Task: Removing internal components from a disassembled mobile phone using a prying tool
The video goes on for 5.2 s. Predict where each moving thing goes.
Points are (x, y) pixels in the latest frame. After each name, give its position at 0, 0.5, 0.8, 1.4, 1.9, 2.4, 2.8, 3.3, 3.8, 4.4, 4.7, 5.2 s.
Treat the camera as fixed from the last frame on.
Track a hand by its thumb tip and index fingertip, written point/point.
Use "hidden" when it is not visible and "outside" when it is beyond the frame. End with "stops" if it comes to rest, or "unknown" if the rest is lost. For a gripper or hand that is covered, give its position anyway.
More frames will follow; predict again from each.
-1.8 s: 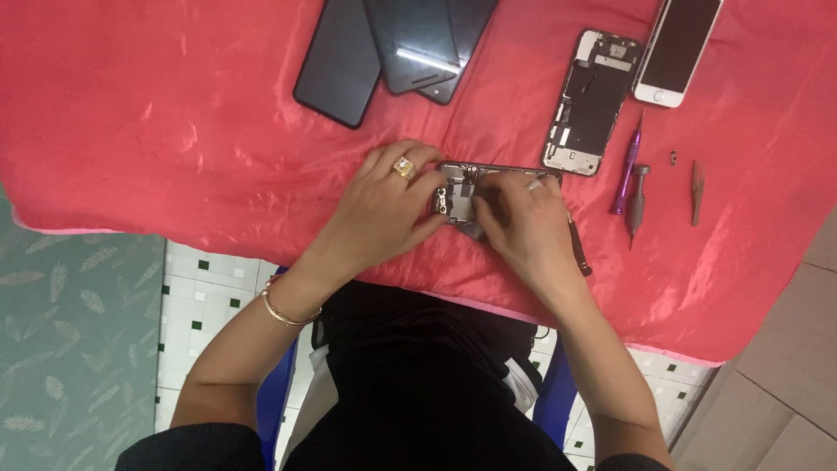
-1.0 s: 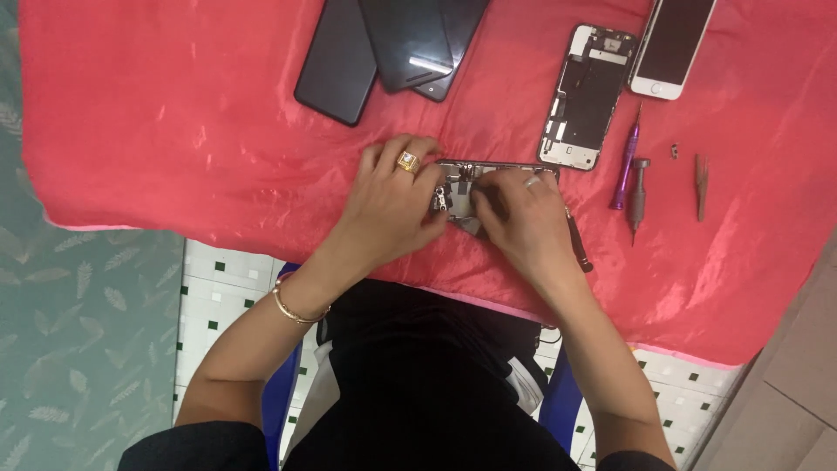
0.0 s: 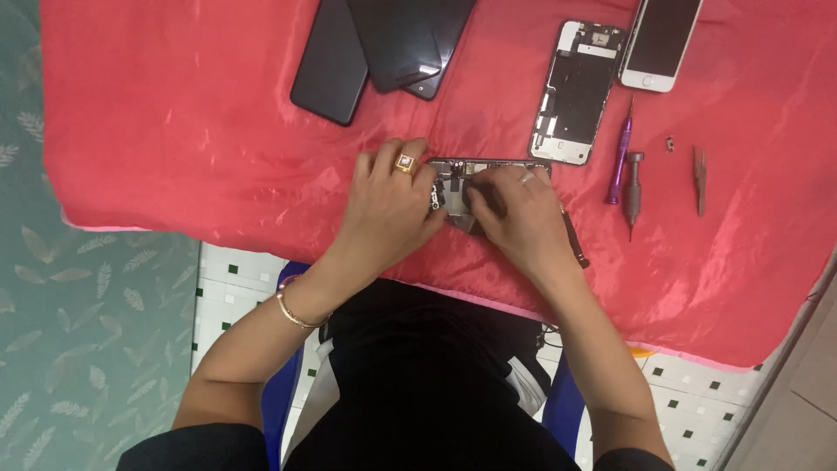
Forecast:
camera module with flex cable: (434, 198) (438, 200) (438, 200) (443, 199) (448, 198) (455, 208) (457, 209) (451, 205) (447, 207) (451, 200) stops
black pry tool with flat metal blade: (466, 224) (465, 223) (464, 223) (465, 225) (465, 224) (482, 236) stops
left hand: (438, 210)/(429, 174) (444, 215)/(426, 176) (442, 215)/(429, 176) (454, 212)/(435, 177) (458, 209)/(428, 193) (436, 226)/(439, 199) (436, 223)/(440, 204) (435, 217)/(442, 201) (437, 215)/(443, 196) (444, 212)/(445, 193) (444, 208)/(447, 197) (448, 213)/(450, 203)
right hand: (470, 192)/(472, 180) (472, 205)/(475, 196) (476, 206)/(479, 197) (481, 201)/(485, 196) (483, 201)/(488, 193) (467, 234)/(476, 228) (464, 223)/(471, 210) (458, 212)/(466, 204) (455, 209)/(463, 200) (455, 211)/(460, 200) (452, 216)/(458, 203) (454, 221)/(460, 209)

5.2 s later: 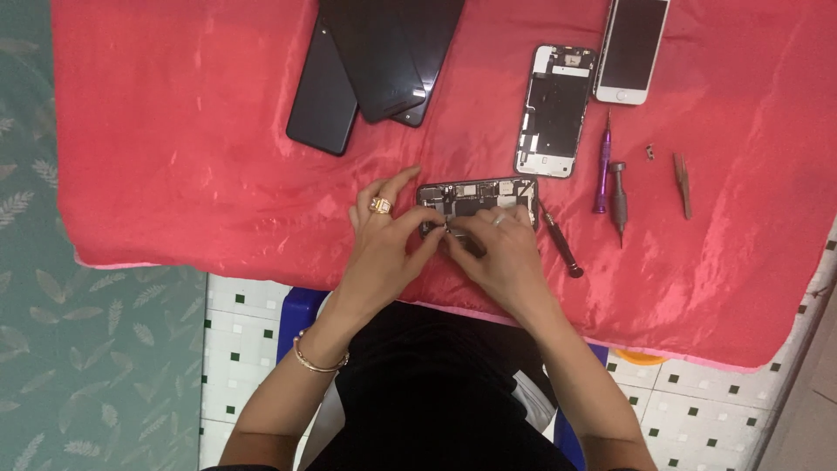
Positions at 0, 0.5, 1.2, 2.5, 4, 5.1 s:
camera module with flex cable: (445, 224) (444, 226) (448, 221) (460, 153) (512, 54) (512, 54)
black pry tool with flat metal blade: (477, 252) (477, 252) (477, 252) (477, 252) (477, 252) (503, 259)
left hand: (439, 233)/(441, 223) (441, 234)/(440, 225) (444, 233)/(446, 213) (446, 167)/(450, 163) outside (423, 214)/(430, 167)
right hand: (447, 240)/(452, 228) (444, 241)/(450, 221) (452, 240)/(457, 222) (490, 246)/(500, 230) (545, 244)/(546, 236) (515, 274)/(517, 252)

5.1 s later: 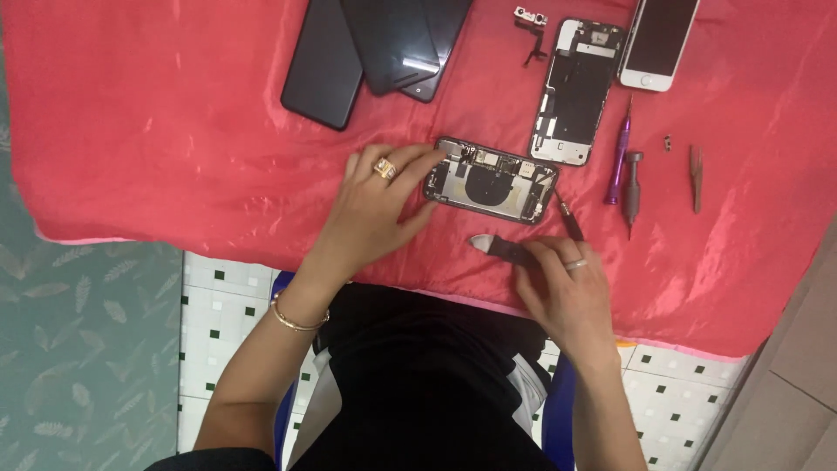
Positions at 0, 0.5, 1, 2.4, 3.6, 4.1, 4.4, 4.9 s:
black pry tool with flat metal blade: (507, 250) (518, 248) (523, 244) (526, 247) (526, 249) (522, 246) stops
left hand: (432, 203)/(445, 153) (476, 168)/(474, 152) (468, 153)/(459, 151) (470, 170)/(479, 150) (443, 176)/(462, 152) (438, 163)/(454, 131) (430, 160)/(447, 137) (424, 155)/(445, 139)

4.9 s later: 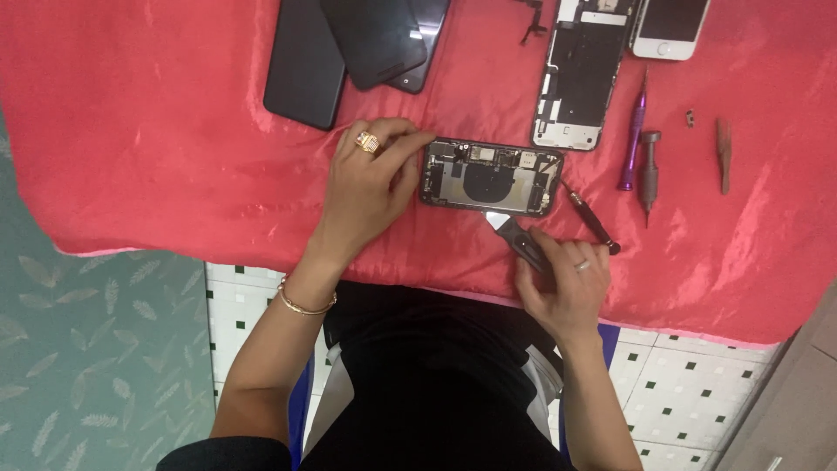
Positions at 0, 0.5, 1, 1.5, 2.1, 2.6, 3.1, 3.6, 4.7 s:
open phone chassis: (490, 177) (492, 179) (486, 179) (491, 179) (494, 177) (492, 177) (493, 198) (501, 204) (463, 198)
black pry tool with flat metal blade: (521, 242) (520, 241) (521, 243) (525, 233) (536, 225) (531, 231) (535, 230) (538, 244) (537, 259)
left hand: (411, 154)/(432, 136) (416, 155)/(435, 135) (414, 156)/(430, 135) (419, 155)/(434, 137) (421, 152)/(436, 136) (420, 154)/(436, 136) (432, 173)/(421, 184) (498, 182)/(502, 169) (456, 193)/(461, 166)
right hand: (519, 257)/(531, 233) (513, 254)/(530, 232) (511, 255)/(528, 232) (522, 250)/(539, 230) (530, 240)/(553, 221) (525, 246)/(547, 227) (531, 247)/(551, 228) (534, 255)/(553, 235) (583, 234)/(593, 218)

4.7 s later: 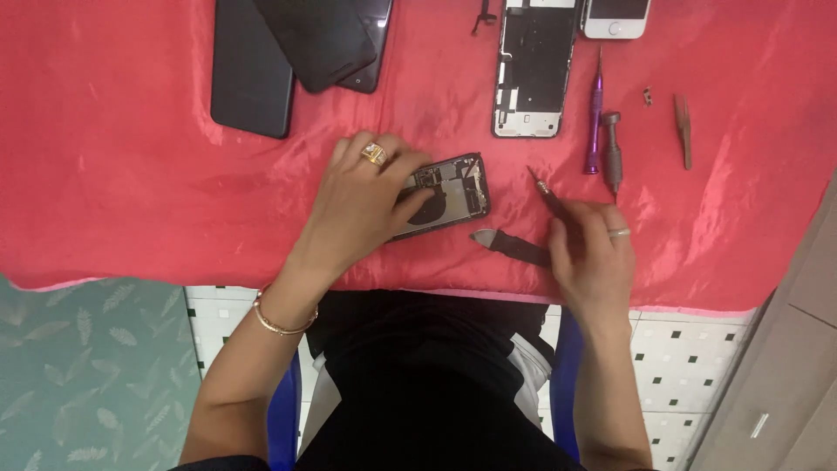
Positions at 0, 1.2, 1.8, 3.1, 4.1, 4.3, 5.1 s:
black precision screwdriver: (557, 207) (541, 213) (533, 214) (536, 207) stops
left hand: (424, 192)/(426, 164) (441, 183)/(441, 161) stops
right hand: (557, 221)/(564, 204) (553, 227)/(543, 202) (550, 222)/(526, 202) (548, 213)/(535, 200) (540, 213)/(542, 197) (530, 213)/(539, 195) (530, 211)/(546, 190)

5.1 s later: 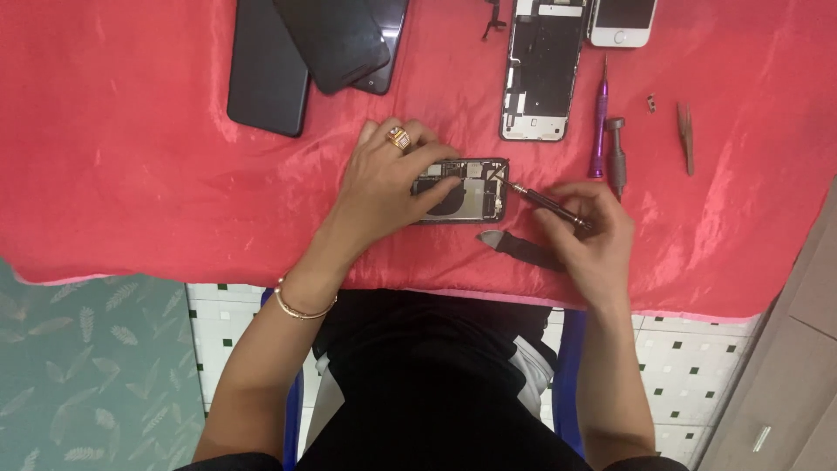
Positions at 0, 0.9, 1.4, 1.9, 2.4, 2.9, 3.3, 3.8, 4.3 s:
black precision screwdriver: (548, 204) (546, 207) (552, 186) (538, 181) (539, 182) (534, 184) (513, 178) hidden hidden
right hand: (537, 210)/(554, 189) (546, 208)/(545, 199) (545, 189)/(548, 172) (518, 179)/(522, 168) (516, 183)/(518, 171) (515, 184)/(517, 172) (499, 183)/(525, 188) (500, 182)/(505, 182) (501, 192)/(496, 179)

